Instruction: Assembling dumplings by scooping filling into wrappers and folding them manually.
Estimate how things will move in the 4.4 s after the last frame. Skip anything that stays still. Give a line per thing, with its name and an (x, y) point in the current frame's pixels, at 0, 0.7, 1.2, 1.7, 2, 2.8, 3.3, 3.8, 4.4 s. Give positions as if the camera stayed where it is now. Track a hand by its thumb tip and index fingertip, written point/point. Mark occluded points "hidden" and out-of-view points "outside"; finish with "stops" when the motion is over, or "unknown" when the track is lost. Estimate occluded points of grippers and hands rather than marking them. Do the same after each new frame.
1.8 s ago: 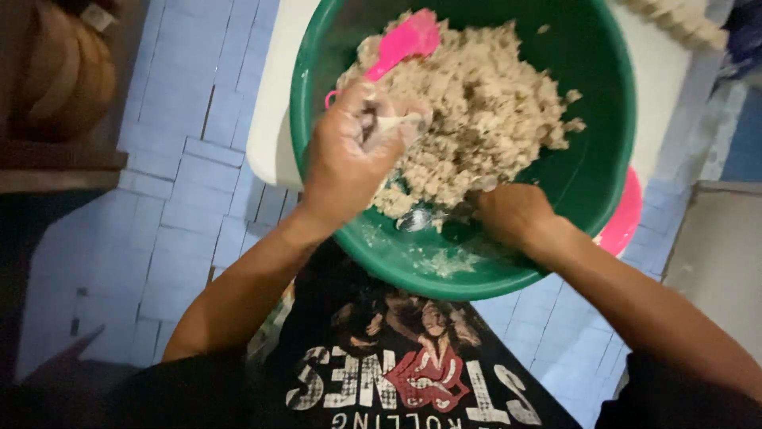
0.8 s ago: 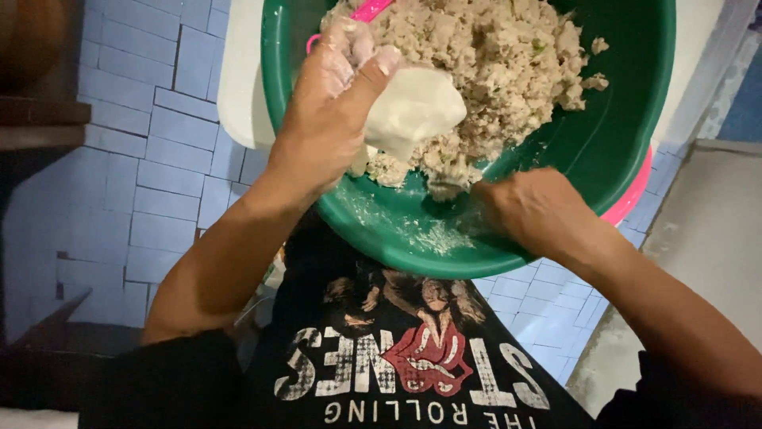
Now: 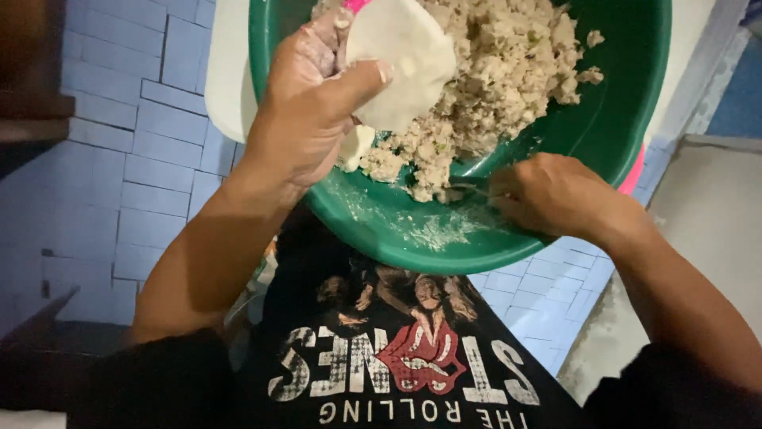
metal spoon: (474, 186) (429, 201) (426, 193) (490, 232) (525, 148) (540, 141) (468, 148) (467, 166) (522, 132)
round dumpling wrapper: (399, 62) (383, 62) (375, 56) (378, 64) (411, 112) (387, 93) (371, 75) (390, 90) (386, 86)
left hand: (387, 70)/(390, 23) (366, 48)/outside (349, 28)/outside (348, 95)/(367, 46) (407, 87)/(428, 121) (390, 106)/(335, 49) (374, 93)/(320, 49) (381, 93)/(343, 53) (352, 77)/(321, 43)
right hand: (498, 197)/(522, 208) (450, 202)/(465, 224) (443, 193)/(463, 206) (524, 241)/(511, 249) (563, 189)/(546, 174) (571, 157)/(564, 165) (505, 163)/(505, 179) (499, 181)/(502, 193) (543, 158)/(539, 176)

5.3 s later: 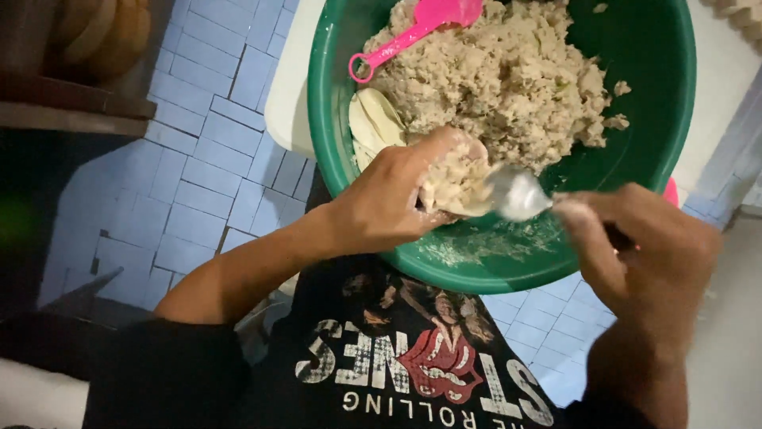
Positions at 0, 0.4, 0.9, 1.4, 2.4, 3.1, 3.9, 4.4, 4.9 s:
metal spoon: (543, 201) (528, 218) (490, 191) (565, 172) (496, 190) (586, 134) (505, 200) (485, 196) (594, 153)
round dumpling wrapper: (455, 181) (453, 180) (456, 166) (445, 178) (445, 174) (455, 165) (456, 176) (455, 154) (455, 168)
left hand: (464, 216)/(473, 164) (440, 201)/(469, 157) (437, 154)/(454, 144) (452, 202)/(460, 152) (418, 177)/(443, 158) (431, 180)/(475, 140) (425, 189)/(457, 163) (428, 143)/(446, 150) (456, 200)/(467, 136)
right hand: (567, 210)/(561, 210) (547, 234)/(559, 224) (515, 198)/(515, 213) (586, 176)/(605, 197) (506, 198)/(531, 210) (622, 144)/(627, 161) (521, 211)/(541, 213) (502, 193)/(496, 214) (595, 180)/(601, 179)

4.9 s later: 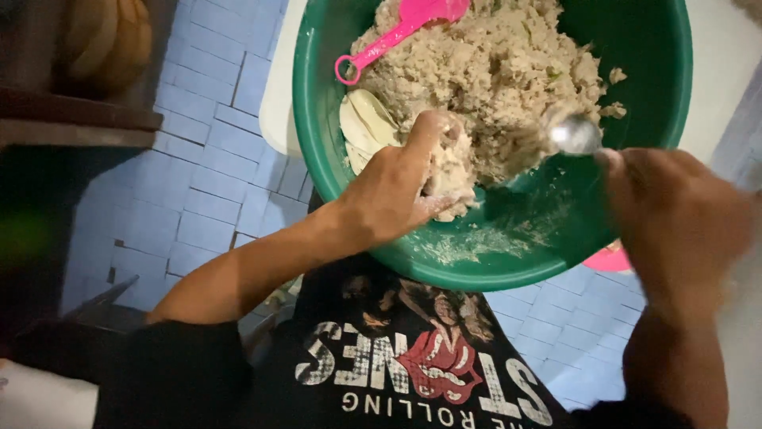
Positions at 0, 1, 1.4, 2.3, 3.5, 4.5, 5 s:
metal spoon: (592, 147) (520, 195) (542, 176) (718, 174) (482, 205) (562, 213) (491, 222)
round dumpling wrapper: (446, 169) (444, 169) (439, 167) (446, 174) (439, 191) (442, 194) (454, 196)
left hand: (450, 201)/(457, 137) (416, 187)/(447, 163) (462, 191)/(445, 157) (433, 198)/(460, 147) (421, 198)/(450, 165) (485, 215)/(446, 196) (427, 163)/(438, 191)
right hand: (594, 174)/(600, 173) (548, 199)/(544, 207) (549, 188)/(573, 203) (690, 193)/(695, 176) (497, 218)/(534, 233) (584, 226)/(584, 223) (509, 232)/(515, 232)

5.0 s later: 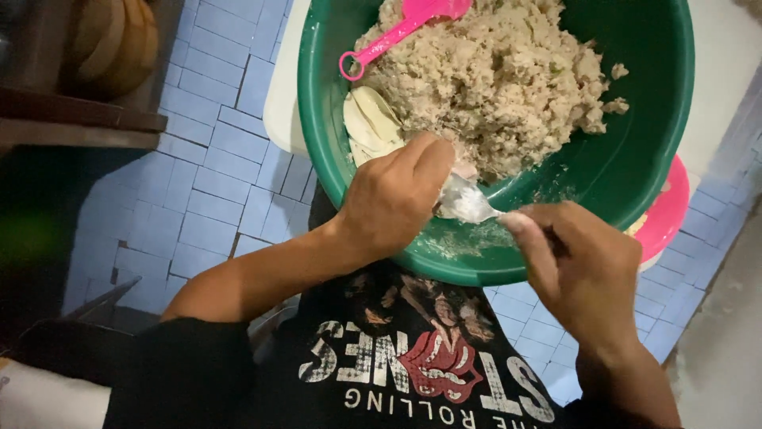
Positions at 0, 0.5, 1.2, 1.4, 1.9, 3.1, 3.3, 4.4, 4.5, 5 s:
metal spoon: (488, 212) (612, 140) (525, 200) (482, 202) (467, 190) hidden hidden hidden hidden hidden
round dumpling wrapper: (450, 185) (446, 188) (451, 178) (459, 188) (404, 167) (534, 163) (532, 161) (530, 151) (526, 164) (529, 156)
small sausage slice: hidden hidden hidden hidden hidden (621, 193) (569, 152) hidden hidden hidden
left hand: (423, 152)/(433, 180) (424, 176)/(474, 168) (443, 194)/(467, 144) (426, 175)/(454, 179) (477, 174)/(456, 157) (603, 172)/(550, 155) (559, 143)/(536, 152) (524, 173)/(562, 117) (536, 161)/(564, 154) (544, 166)/(567, 123)
right hand: (505, 222)/(512, 223) (679, 148)/(692, 153) (567, 203)/(578, 207) (518, 203)/(548, 209) (594, 195)/(603, 165) (636, 204)/(642, 186) (583, 172)/(583, 155) (575, 227)/(587, 167) (543, 220)/(568, 153) (562, 217)/(579, 150)

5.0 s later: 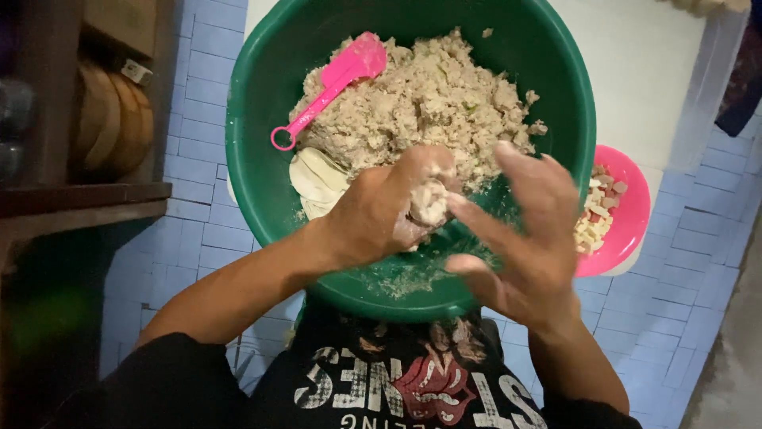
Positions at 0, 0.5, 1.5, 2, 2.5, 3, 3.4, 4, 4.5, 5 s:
metal spoon: hidden hidden (397, 221) (397, 221) (397, 221) (397, 221) (397, 221) (402, 220) (415, 228) (431, 241)
round dumpling wrapper: (429, 203) (434, 177) outside outside hidden hidden hidden hidden hidden hidden
round dumpling wrapper: hidden hidden hidden hidden hidden hidden (356, 160) (353, 156) (343, 140) (335, 133)
left hand: (447, 208)/(446, 173) (468, 260)/(455, 128) (370, 152)/(325, 89) (309, 107)/(292, 84) (279, 110)/(199, 75) (274, 116)/(217, 86) (367, 187)/(354, 133) (352, 149)/(341, 133) (332, 120)/(333, 104) (316, 113)/(348, 118)
right hand: (447, 262)/(451, 200) (446, 220)/(464, 176) outside outside (333, 167)/(341, 166) (341, 168)/(351, 176) (374, 154)/(379, 156) (440, 203)/(449, 224) (443, 234)/(448, 235) (463, 251)/(453, 250)

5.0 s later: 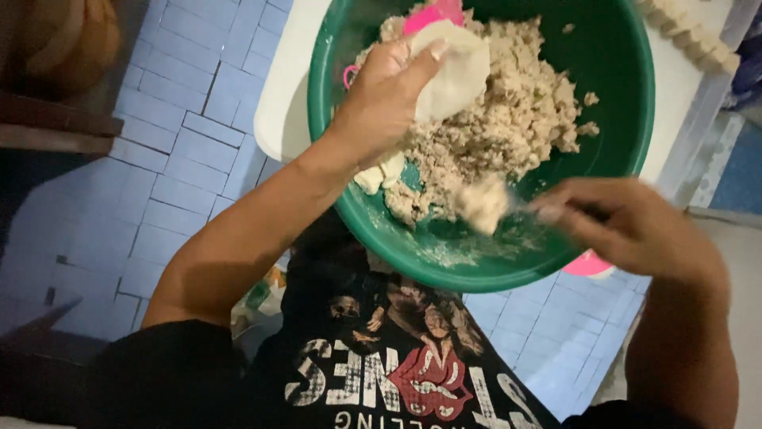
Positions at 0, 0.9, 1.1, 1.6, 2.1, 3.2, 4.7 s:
metal spoon: (519, 206) (465, 221) (504, 227) (516, 169) (536, 180) (567, 174) (526, 213)
round dumpling wrapper: (450, 72) (435, 61) (438, 58) (477, 156) (452, 105) (457, 113) (453, 198)
left hand: (444, 42)/(465, 59) (420, 40)/(421, 13) (425, 50)/(423, 29) (509, 112)/(498, 135) (465, 104)/(405, 69) (457, 96)/(416, 75) (475, 190)/(478, 184)
right hand: (548, 221)/(527, 221) (484, 225)/(485, 239) (528, 235)/(517, 244) (537, 171)/(552, 173) (569, 192)/(558, 197) (546, 191)/(537, 196) (545, 219)/(572, 229)

